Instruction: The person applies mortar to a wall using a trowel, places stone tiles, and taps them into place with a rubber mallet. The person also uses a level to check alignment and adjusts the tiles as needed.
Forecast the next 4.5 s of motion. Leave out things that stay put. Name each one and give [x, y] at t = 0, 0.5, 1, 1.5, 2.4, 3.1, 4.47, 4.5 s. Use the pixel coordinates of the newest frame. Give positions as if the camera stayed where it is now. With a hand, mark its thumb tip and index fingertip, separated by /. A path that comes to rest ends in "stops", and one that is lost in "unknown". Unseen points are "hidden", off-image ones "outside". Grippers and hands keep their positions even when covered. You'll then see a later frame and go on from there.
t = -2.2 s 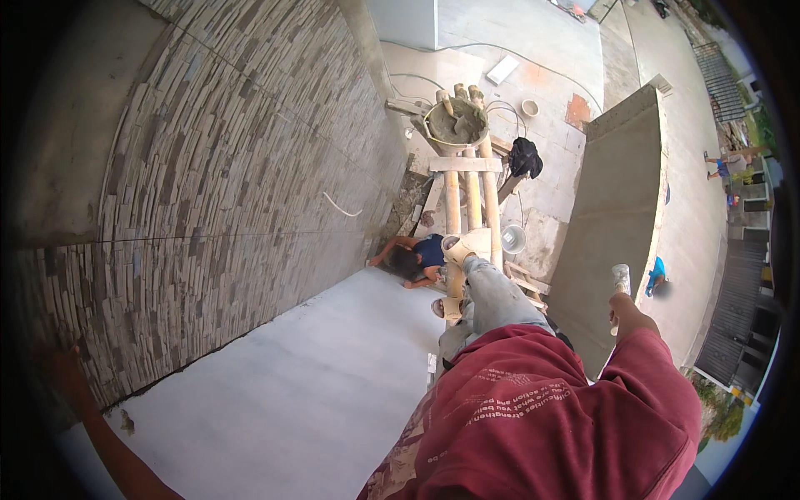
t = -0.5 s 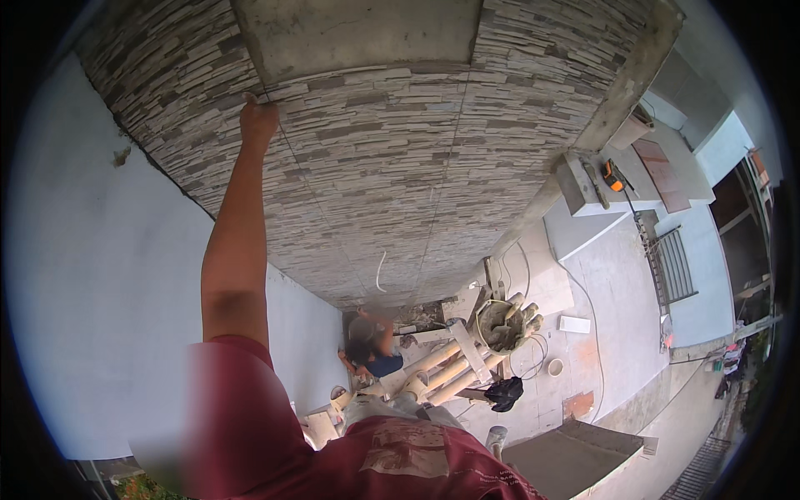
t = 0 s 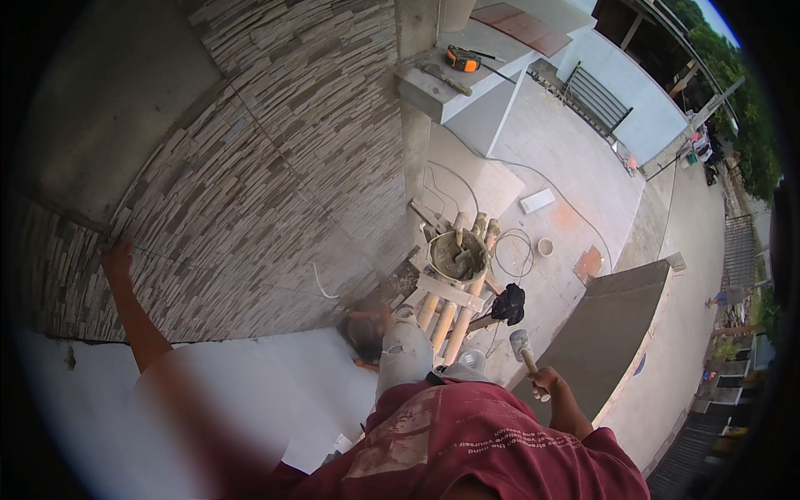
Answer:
rubber mallet with wooden handle: [525, 355] [530, 321] [540, 71] [492, 46] stops
stone-pattern wall tile: [520, 27] [520, 27] [520, 27] [520, 27] [519, 30] [535, 20] [482, 260] [483, 263]
left hand: [120, 240]/[110, 241] [217, 189]/[192, 200] [407, 91]/[400, 108] [408, 97]/[400, 111] [409, 103]/[404, 112] [413, 105]/[401, 113] [415, 266]/[406, 270] [419, 272]/[408, 272]
right hand: [526, 376]/[531, 385] [529, 342]/[534, 352] [544, 123]/[549, 119] [501, 76]/[510, 75] [547, 60]/[545, 64] [569, 38]/[568, 34] [563, 283]/[555, 278] [558, 277]/[551, 273]

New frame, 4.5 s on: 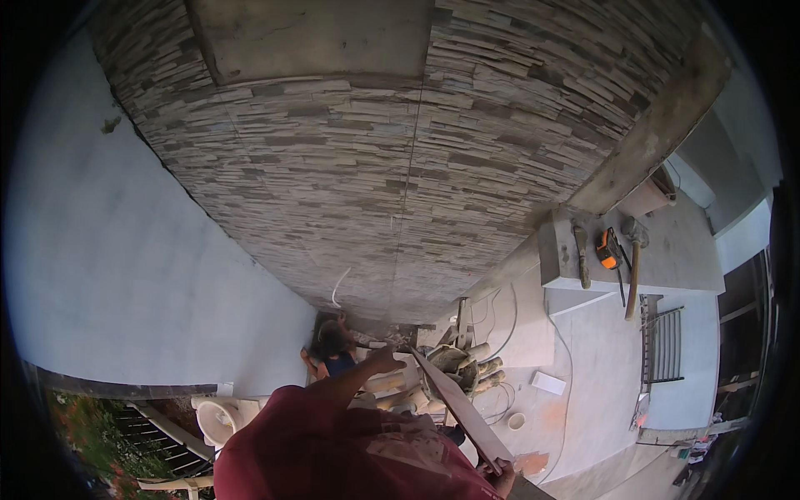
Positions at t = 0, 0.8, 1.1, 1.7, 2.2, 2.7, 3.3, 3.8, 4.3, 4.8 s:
stone-pattern wall tile: [458, 406] [428, 385] [427, 358] [366, 255] [339, 245] [359, 73] outside [352, 1] outside outside
left hand: [411, 357]/[404, 348] [375, 343]/[375, 323] [376, 323]/[367, 302] [259, 223]/[245, 208] [248, 263]/[267, 264] [261, 127]/[303, 137] [231, 52]/[276, 66] [226, 51]/[269, 66] [220, 43]/[263, 56] [216, 46]/[262, 63]
right hand: [494, 467]/[493, 459] [519, 429]/[484, 427] [523, 405]/[477, 419] [449, 328]/[453, 315] [445, 277]/[463, 283] [430, 3]/outside unknown

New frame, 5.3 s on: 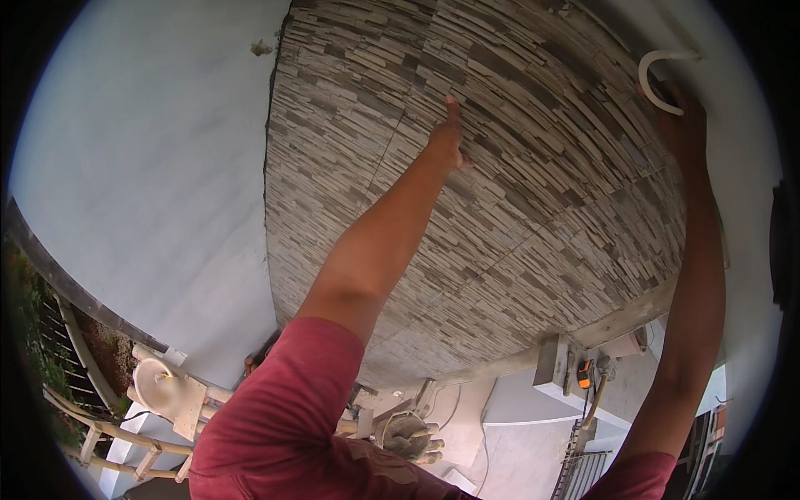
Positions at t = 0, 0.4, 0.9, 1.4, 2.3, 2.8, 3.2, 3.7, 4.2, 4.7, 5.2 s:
stone-pattern wall tile: [538, 112] [547, 105] [544, 94] [536, 104] [533, 101] [528, 96] [532, 92] [530, 97] [528, 97] [533, 99] [538, 100]
left hand: [450, 94]/[448, 127] [456, 91]/[451, 130] [457, 95]/[451, 126] [457, 91]/[443, 127] [456, 89]/[441, 118] [452, 89]/[441, 119] [444, 86]/[434, 117] [451, 88]/[434, 120] [457, 89]/[442, 117] [470, 84]/[449, 118] [484, 79]/[447, 108]
right hand: [646, 86]/[659, 83] [636, 80]/[653, 73] [642, 121]/[669, 144] [627, 118]/[641, 140] [622, 112]/[631, 141] [618, 111]/[626, 138] [616, 106]/[622, 134] [620, 110]/[628, 136] [620, 113]/[629, 138] [620, 113]/[630, 137] [607, 160]/[615, 169]

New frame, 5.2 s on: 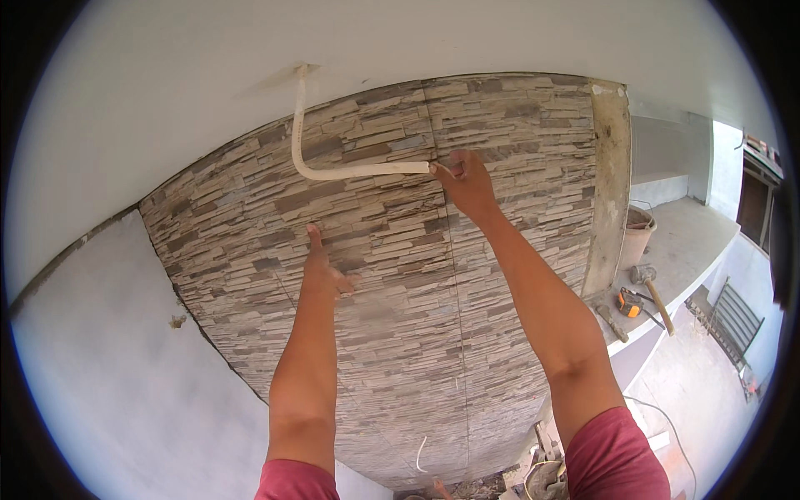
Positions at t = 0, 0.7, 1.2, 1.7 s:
stone-pattern wall tile: [350, 194] [313, 199] [285, 200] [285, 203]
left hand: [307, 221]/[315, 260] [279, 220]/[285, 271] [262, 232]/[266, 267] [270, 228]/[264, 272]
right hand: [431, 172]/[452, 164] outside [644, 298]/[642, 300] [637, 295]/[636, 288]

